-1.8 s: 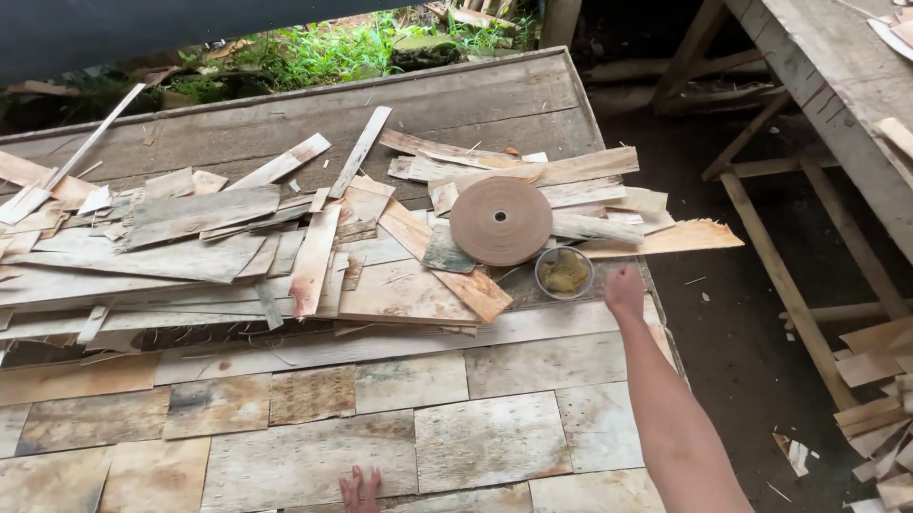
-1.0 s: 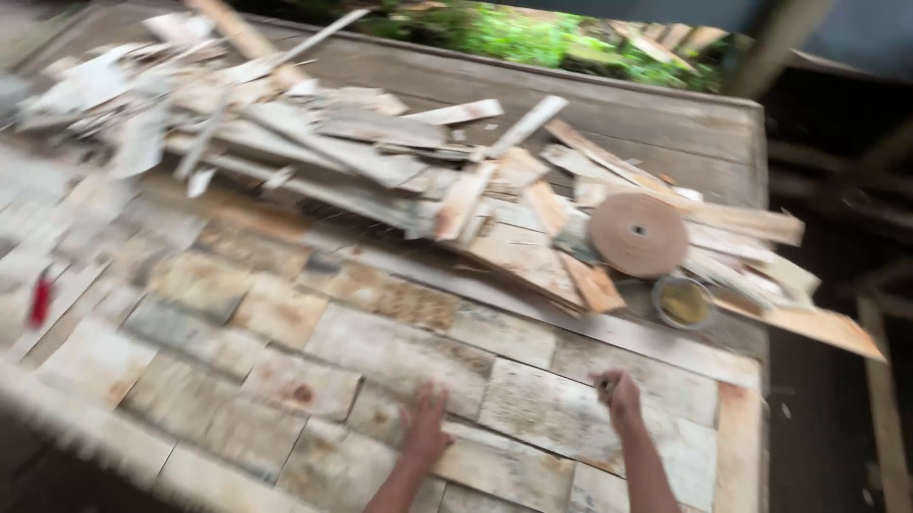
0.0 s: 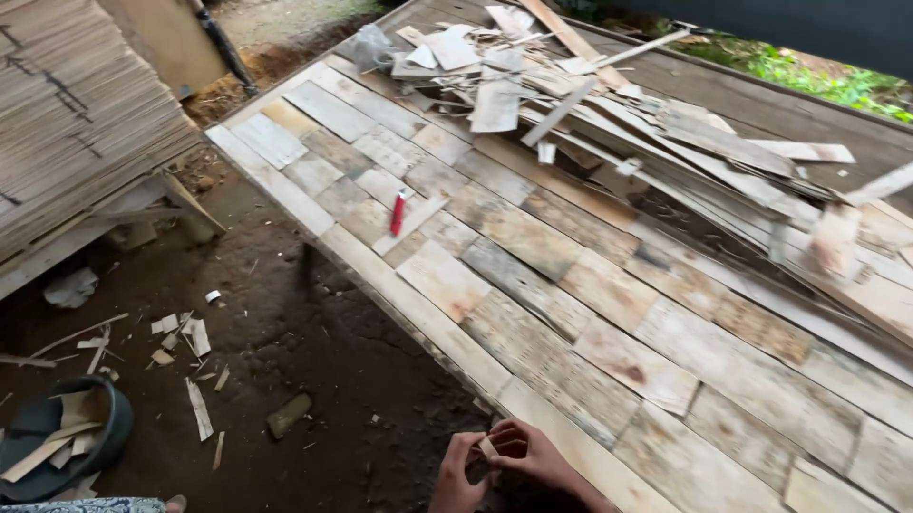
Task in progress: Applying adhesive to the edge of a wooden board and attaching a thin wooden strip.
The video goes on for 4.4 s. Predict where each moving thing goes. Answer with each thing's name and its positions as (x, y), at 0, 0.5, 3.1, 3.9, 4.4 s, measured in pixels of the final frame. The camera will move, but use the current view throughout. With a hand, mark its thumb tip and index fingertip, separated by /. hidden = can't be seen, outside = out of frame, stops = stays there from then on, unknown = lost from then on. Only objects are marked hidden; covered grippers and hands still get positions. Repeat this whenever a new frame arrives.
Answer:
clear plastic cup with dark sponge: hidden (315, 27) (295, 74) (245, 99) (255, 113)
small roll of brown tape: (482, 456) (368, 335) hidden (224, 114) (232, 112)
left hand: (496, 462)/(487, 435) (381, 344)/(369, 328) unknown
right hand: (489, 462)/(491, 437) (370, 328)/(374, 330) (324, 113)/(321, 120) (269, 134)/(273, 132) (276, 140)/(279, 141)

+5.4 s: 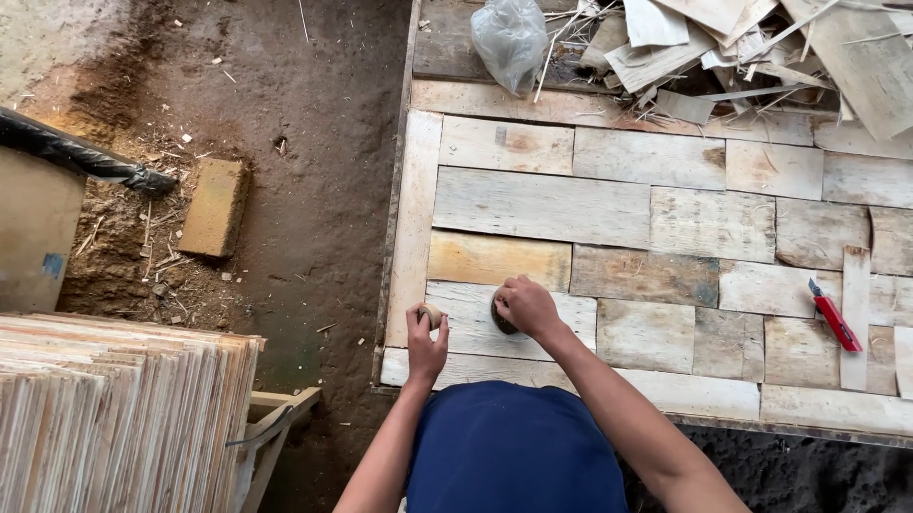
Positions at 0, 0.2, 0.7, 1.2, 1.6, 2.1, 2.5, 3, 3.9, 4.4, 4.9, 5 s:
small roll of brown tape: (429, 316) (437, 311) (462, 306) (472, 301) (477, 313) (495, 329) (495, 330) (503, 329) (511, 321) (516, 316) (498, 319) (495, 320)
left hand: (443, 317)/(443, 317) (452, 315)/(449, 315) (481, 322)/(463, 315) (471, 306)/(467, 292) (470, 308)/(480, 292) (489, 327)/(503, 311) (492, 337)/(501, 312) (509, 347)/(508, 313) (516, 333)/(518, 303) (515, 308)/(524, 314) (506, 310)/(506, 326) (505, 310)/(503, 329)
right hand: (496, 303)/(500, 301) (517, 280)/(508, 277) (630, 222)/(634, 233) (599, 325)/(586, 320) (584, 321)/(582, 329) (593, 328)/(607, 343) (554, 323)/(551, 338) (539, 317)/(537, 322) (521, 316)/(528, 300) (532, 296)/(544, 288) (553, 280)/(566, 276) (565, 275)/(577, 270)

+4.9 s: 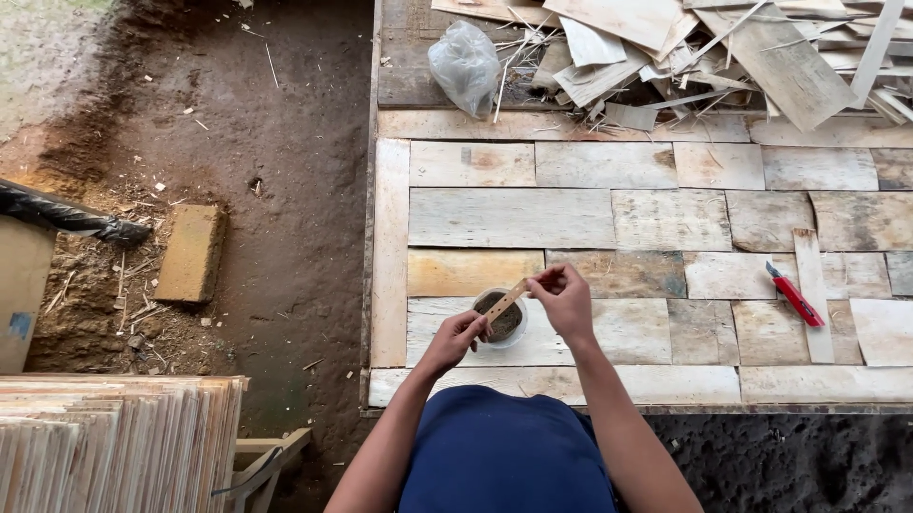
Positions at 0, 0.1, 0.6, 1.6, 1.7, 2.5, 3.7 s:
small roll of brown tape: (479, 326) (477, 328) (460, 330) (476, 329) (474, 330) (486, 324) (488, 324)
long perforated brown tape strip: (505, 301) (510, 297) (547, 278) (520, 297) (538, 286) (560, 237) (591, 239)
left hand: (487, 316)/(488, 333) (485, 317)/(486, 336) (467, 321)/(467, 339) (483, 321)/(483, 336) (480, 322)/(480, 337) (487, 318)/(489, 332) (484, 317)/(487, 332)
right hand: (527, 282)/(539, 277) (538, 276)/(549, 271) (625, 241)/(640, 242) (561, 264)/(565, 268) (578, 256)/(583, 259) (486, 313)/(488, 317) (488, 308)/(493, 316)

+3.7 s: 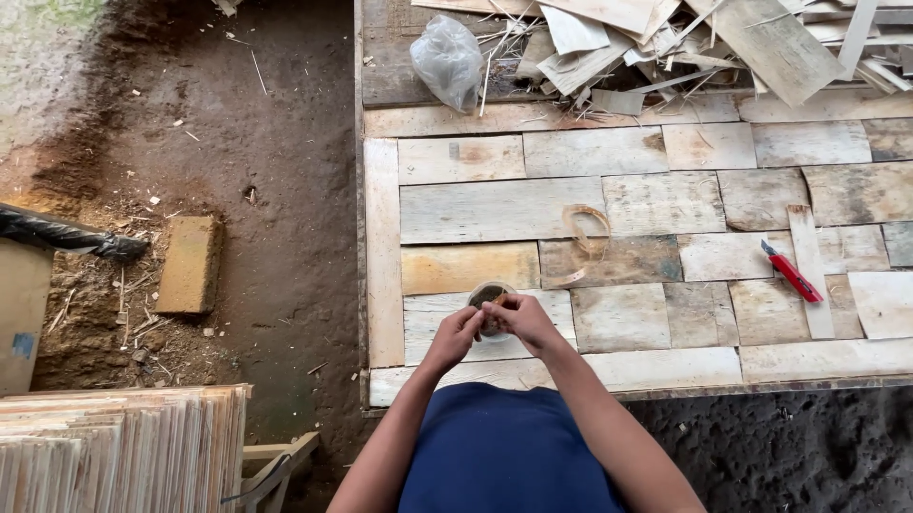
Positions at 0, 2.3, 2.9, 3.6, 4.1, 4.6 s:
clear plastic cup with dark sponge: (492, 309) (492, 309) (489, 313) (478, 325) (395, 307) (391, 282)
small roll of brown tape: (484, 319) hidden (567, 312) stops
long perforated brown tape strip: (582, 228) (828, 282) (819, 276) (728, 345) (481, 394) (440, 374)
left hand: (480, 312)/(484, 327) (575, 318)/(580, 306) (468, 319)/(456, 311) (449, 327)/(449, 315) (364, 311)/(368, 298) (361, 276)/(367, 264)
right hand: (483, 303)/(488, 311) outside (705, 280)/(715, 278) (718, 352)/(716, 358) (435, 355)/(426, 357) (402, 293)/(401, 286)

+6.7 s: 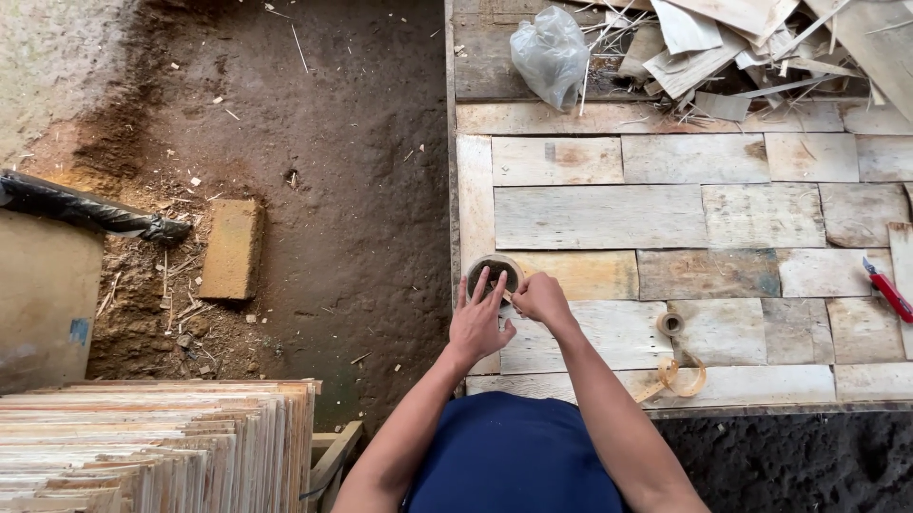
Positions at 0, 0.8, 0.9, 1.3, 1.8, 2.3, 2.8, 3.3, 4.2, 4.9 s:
clear plastic cup with dark sponge: (494, 281) (493, 289) (495, 288) (538, 305) stops
long perforated brown tape strip: (663, 380) (609, 387) (611, 387) (637, 352) (521, 362) (550, 247) (693, 304) (507, 340) (491, 239) (486, 230)
left hand: (508, 326)/(505, 271) (466, 294)/(467, 287) (468, 294)/(470, 288) (509, 302)/(511, 294) (498, 278)/(511, 271) (571, 327)/(548, 269) (480, 426)/(477, 372) (396, 471)/(381, 437) (444, 208)/(451, 188) (472, 166)/(479, 143)
right hand: (515, 302)/(512, 307) (583, 316)/(583, 314) (594, 312)/(593, 311) (637, 285)/(637, 284) (500, 332)/(506, 330) (564, 229)/(566, 229) outside (511, 202)/(508, 198) (493, 162)/(497, 163) (490, 152)/(492, 155)

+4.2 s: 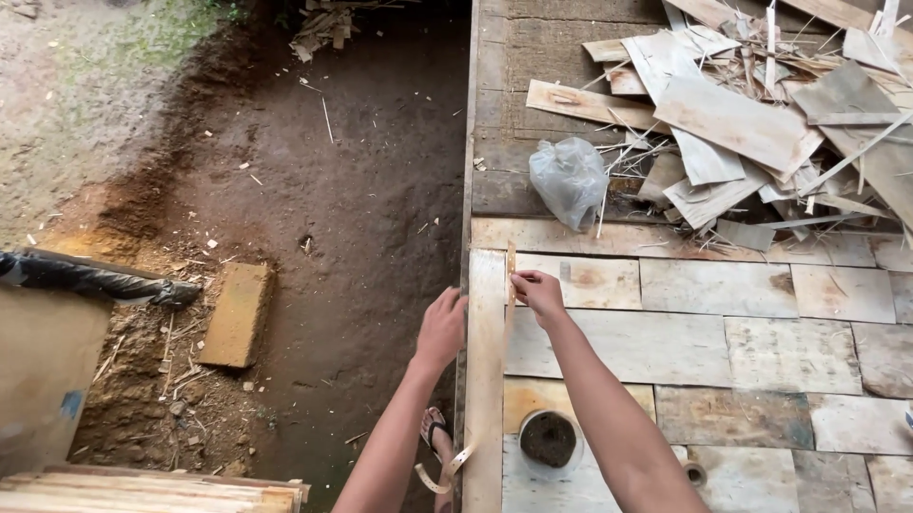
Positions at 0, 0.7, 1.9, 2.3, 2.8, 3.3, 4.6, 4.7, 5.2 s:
clear plastic cup with dark sponge: (549, 440) (549, 440) (549, 440) (549, 440) (549, 440) (549, 440) (552, 445) (550, 439) (560, 419)
left hand: (457, 322)/(465, 301) (488, 275)/(497, 252) (486, 277)/(505, 245) (486, 268)/(507, 246) (485, 277)/(506, 247) (487, 275)/(506, 252) (474, 372)/(463, 371) (470, 396)/(453, 397) (457, 447)/(457, 473)
right hand: (510, 277)/(514, 276) (507, 265)/(510, 266) (507, 266)/(508, 265) (507, 266)/(508, 266) (506, 269)/(508, 268) (508, 279)/(511, 275) (568, 425)/(570, 411) (571, 425)/(571, 415) (585, 405)/(579, 398)

